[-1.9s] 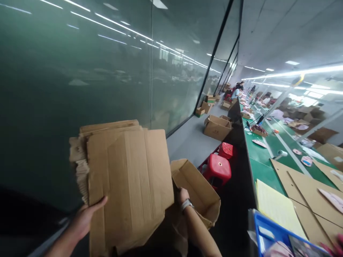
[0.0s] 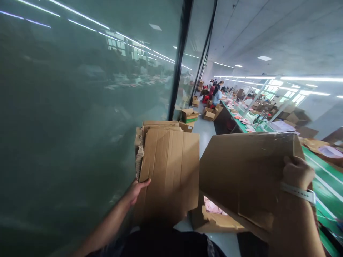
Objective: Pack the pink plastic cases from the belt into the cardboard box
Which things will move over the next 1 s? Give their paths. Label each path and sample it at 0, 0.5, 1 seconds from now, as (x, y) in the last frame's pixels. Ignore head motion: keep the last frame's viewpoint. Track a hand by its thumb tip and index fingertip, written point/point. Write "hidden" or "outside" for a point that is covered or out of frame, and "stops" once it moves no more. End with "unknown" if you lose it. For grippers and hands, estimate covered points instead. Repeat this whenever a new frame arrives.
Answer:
stack of flat cardboard sheets: (167, 175) (187, 149) (233, 162)
open brown cardboard box: (248, 178) (244, 168) (281, 173)
left hand: (153, 179)/(150, 177) (178, 149)/(174, 149) (230, 173)/(224, 171)
right hand: (282, 158)/(282, 157) (270, 149)/(269, 150) (303, 162)/(299, 161)

